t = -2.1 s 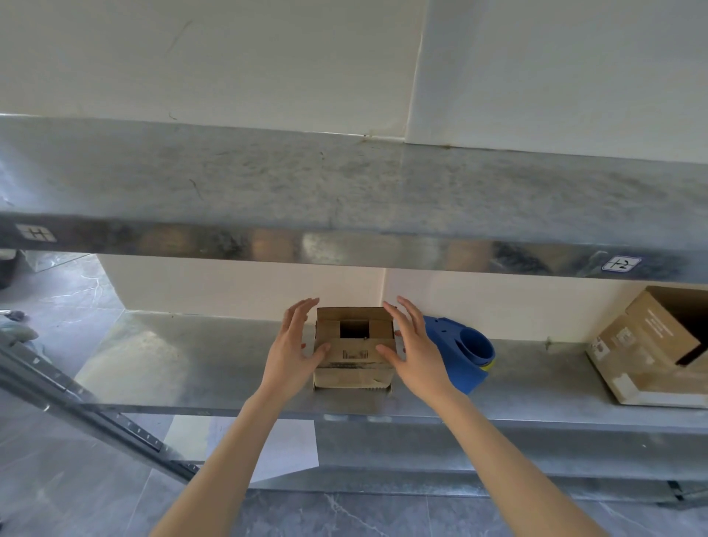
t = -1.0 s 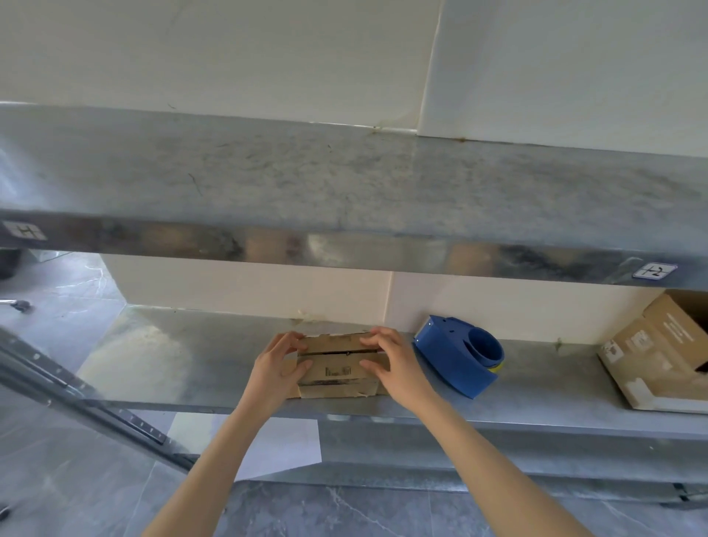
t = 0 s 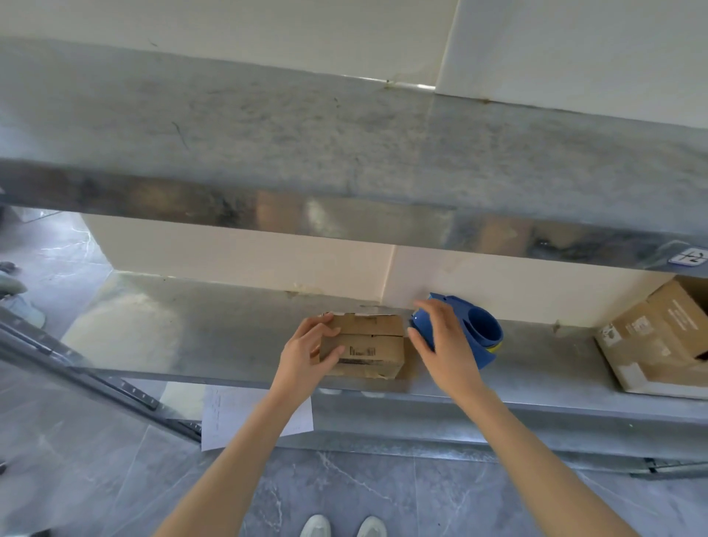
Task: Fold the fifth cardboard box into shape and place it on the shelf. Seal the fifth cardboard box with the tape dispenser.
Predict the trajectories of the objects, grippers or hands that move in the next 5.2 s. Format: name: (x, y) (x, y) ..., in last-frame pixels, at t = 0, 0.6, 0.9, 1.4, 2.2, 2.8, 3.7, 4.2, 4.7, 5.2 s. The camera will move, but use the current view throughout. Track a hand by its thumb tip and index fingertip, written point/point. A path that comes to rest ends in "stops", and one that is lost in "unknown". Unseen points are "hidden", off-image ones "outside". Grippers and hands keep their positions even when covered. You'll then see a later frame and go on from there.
small brown cardboard box: (363, 345) (381, 343) (388, 345) (384, 347) (360, 367) stops
blue tape dispenser: (462, 330) (454, 333) (454, 333) (463, 331) (373, 330) (373, 333) (375, 333) (383, 333) (399, 338) (413, 340)
left hand: (343, 348)/(340, 338) (344, 348)/(343, 337) (345, 348)/(344, 336) (335, 348)/(341, 334) (337, 351)/(322, 318) (330, 310)/(351, 299) (333, 314)/(343, 307) (312, 310)/(305, 309) (336, 341)/(327, 318) (336, 343)/(334, 326)
right hand: (411, 329)/(416, 306) (442, 339)/(454, 292) (441, 338)/(454, 292) (447, 338)/(450, 294) (369, 345)/(361, 299) (370, 353)/(365, 309) (370, 355)/(363, 310) (382, 348)/(370, 305) (392, 348)/(377, 301) (398, 334)/(383, 303)

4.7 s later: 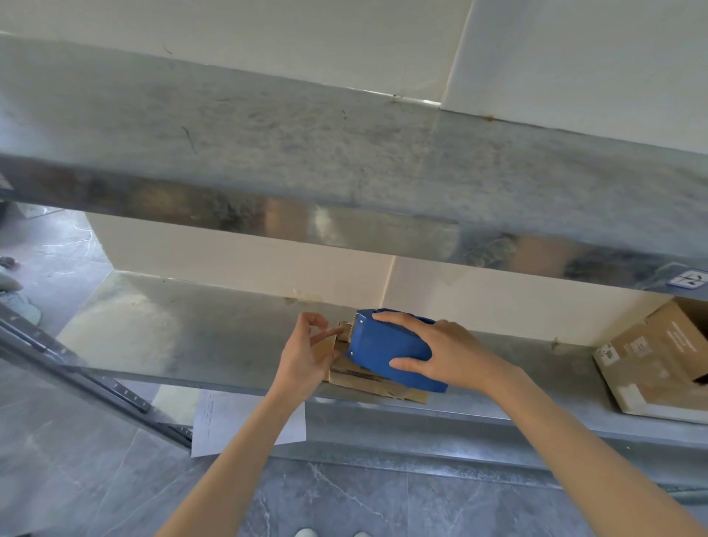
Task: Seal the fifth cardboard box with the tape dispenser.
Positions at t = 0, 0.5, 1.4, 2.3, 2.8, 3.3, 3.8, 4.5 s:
small brown cardboard box: (361, 376) (361, 376) (361, 376) (361, 376) (383, 376) (393, 359) (401, 357) (399, 361)
blue tape dispenser: (396, 349) (410, 351) (409, 348) (406, 348) (408, 349) (453, 353) (491, 363) (474, 366)
left hand: (333, 350)/(324, 326) (333, 352)/(332, 335) (324, 341)/(331, 345) (325, 348)/(318, 342) (372, 381)/(363, 321) (369, 379)/(364, 324) (364, 383)/(365, 328) (365, 386)/(366, 328)
right hand: (389, 359)/(376, 311) (396, 345)/(381, 313) (388, 345)/(373, 315) (387, 344)/(373, 312) (387, 342)/(373, 313) (434, 349)/(418, 321) (473, 362)/(454, 332) (448, 360)/(432, 332)

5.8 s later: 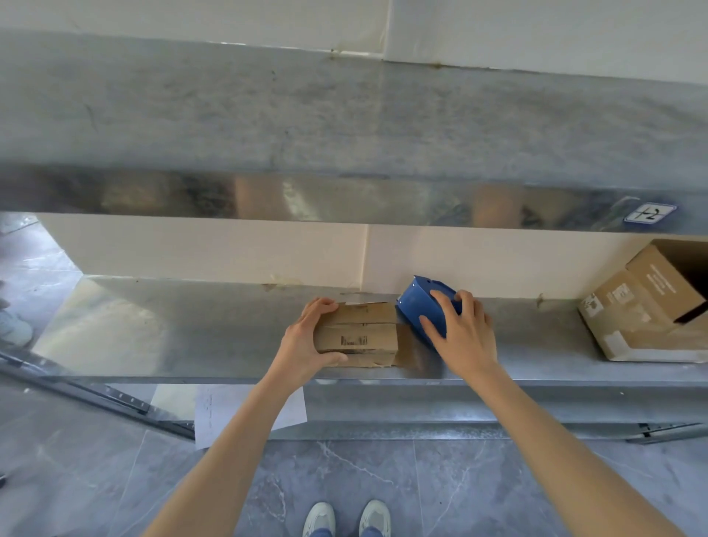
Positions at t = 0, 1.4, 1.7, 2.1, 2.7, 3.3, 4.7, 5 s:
small brown cardboard box: (357, 333) (350, 334) (351, 333) (352, 332) (353, 330) (330, 331) (345, 333) (346, 333)
left hand: (347, 358)/(336, 306) (363, 352)/(328, 296) (359, 341)/(327, 294) (339, 317)/(328, 300) (350, 328)/(319, 299) (320, 320)/(306, 292) (318, 339)/(296, 317) (321, 341)/(301, 317)
right hand: (427, 320)/(440, 296) (359, 320)/(369, 290) (362, 319)/(373, 287) (360, 319)/(378, 295) (376, 304)/(380, 292) (354, 321)/(363, 314) (424, 323)/(429, 273) (434, 325)/(426, 273)

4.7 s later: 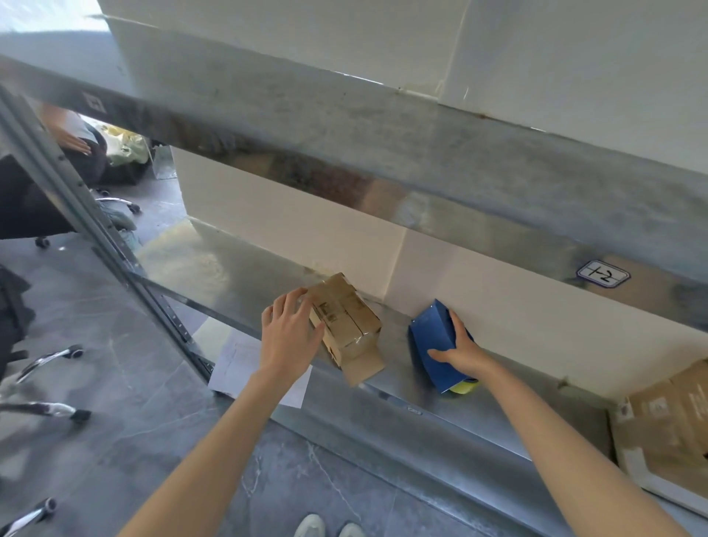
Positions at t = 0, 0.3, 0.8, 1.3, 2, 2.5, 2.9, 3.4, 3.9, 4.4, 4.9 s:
blue tape dispenser: (442, 347) (446, 345) (422, 327) (399, 333) (417, 352) (430, 356) (427, 353) (429, 345) stops
left hand: (322, 319)/(313, 295) (323, 321)/(317, 297) (358, 306)/(367, 288) (341, 321)/(366, 312) (327, 336)/(329, 331) (332, 349)/(337, 330) (334, 349)/(340, 332) (342, 341)/(336, 336) (336, 336)/(337, 333) (338, 330)/(348, 321) (347, 345)/(349, 319)
right hand: (427, 352)/(450, 310) (435, 357)/(445, 306) (414, 351)/(412, 296) (394, 360)/(386, 304) (413, 364)/(399, 313) (424, 365)/(409, 317) (423, 364)/(412, 316) (425, 355)/(412, 309) stops

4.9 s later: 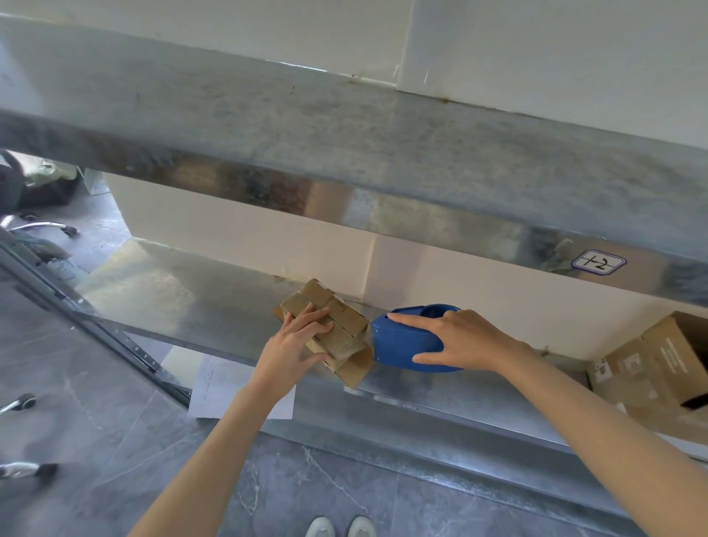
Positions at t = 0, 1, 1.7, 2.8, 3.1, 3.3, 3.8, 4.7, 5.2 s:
blue tape dispenser: (416, 338) (402, 348) (407, 337) (397, 328) (412, 325) stops
left hand: (332, 354)/(330, 326) (323, 371)/(334, 327) (320, 369)/(333, 329) (328, 375)/(329, 333) (336, 363)/(329, 328) (329, 361)/(324, 326) (313, 356)/(325, 328) (300, 358)/(323, 327) (315, 351)/(325, 330)
right hand: (413, 347)/(390, 306) (398, 359)/(372, 318) (398, 341)/(382, 297) (390, 340)/(400, 305) (356, 362)/(352, 317) (343, 361)/(337, 325) (341, 349)/(339, 331) (362, 341)/(339, 326) (342, 342)/(339, 327)

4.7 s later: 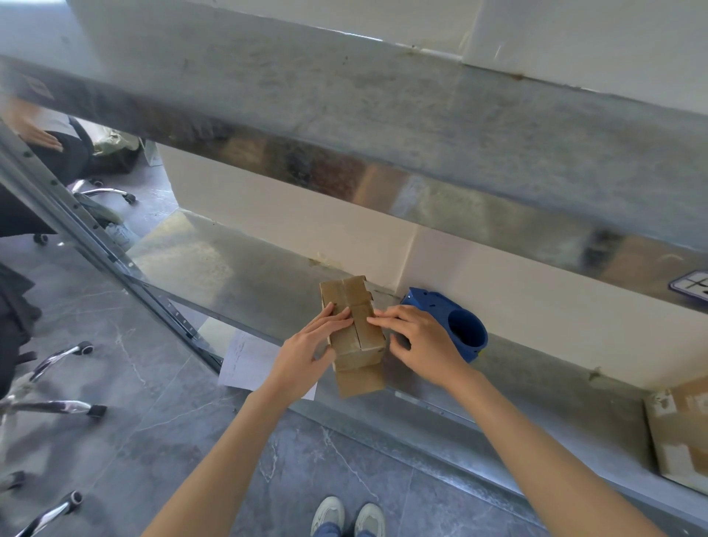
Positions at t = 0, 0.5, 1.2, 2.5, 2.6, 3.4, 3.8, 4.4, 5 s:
small brown cardboard box: (354, 328) (353, 328) (354, 327) (328, 317) (322, 317) (282, 298) (329, 311) (364, 324) (364, 325)
blue tape dispenser: (446, 322) (446, 322) (446, 322) (446, 322) (446, 322) (446, 322) (446, 322) (427, 328) (435, 325)
left hand: (327, 345)/(353, 318) (343, 341)/(355, 320) (359, 351)/(352, 316) (310, 325)/(323, 281) (300, 325)/(314, 283) (285, 338)/(261, 297) (334, 343)/(312, 305) (365, 359)/(341, 319) (336, 359)/(315, 318)
right hand: (392, 336)/(370, 318) (371, 335)/(369, 319) (359, 352)/(367, 320) (337, 344)/(348, 303) (328, 348)/(343, 301) (322, 314)/(317, 274) (364, 341)/(344, 294) (434, 319)/(425, 298) (421, 337)/(426, 292)

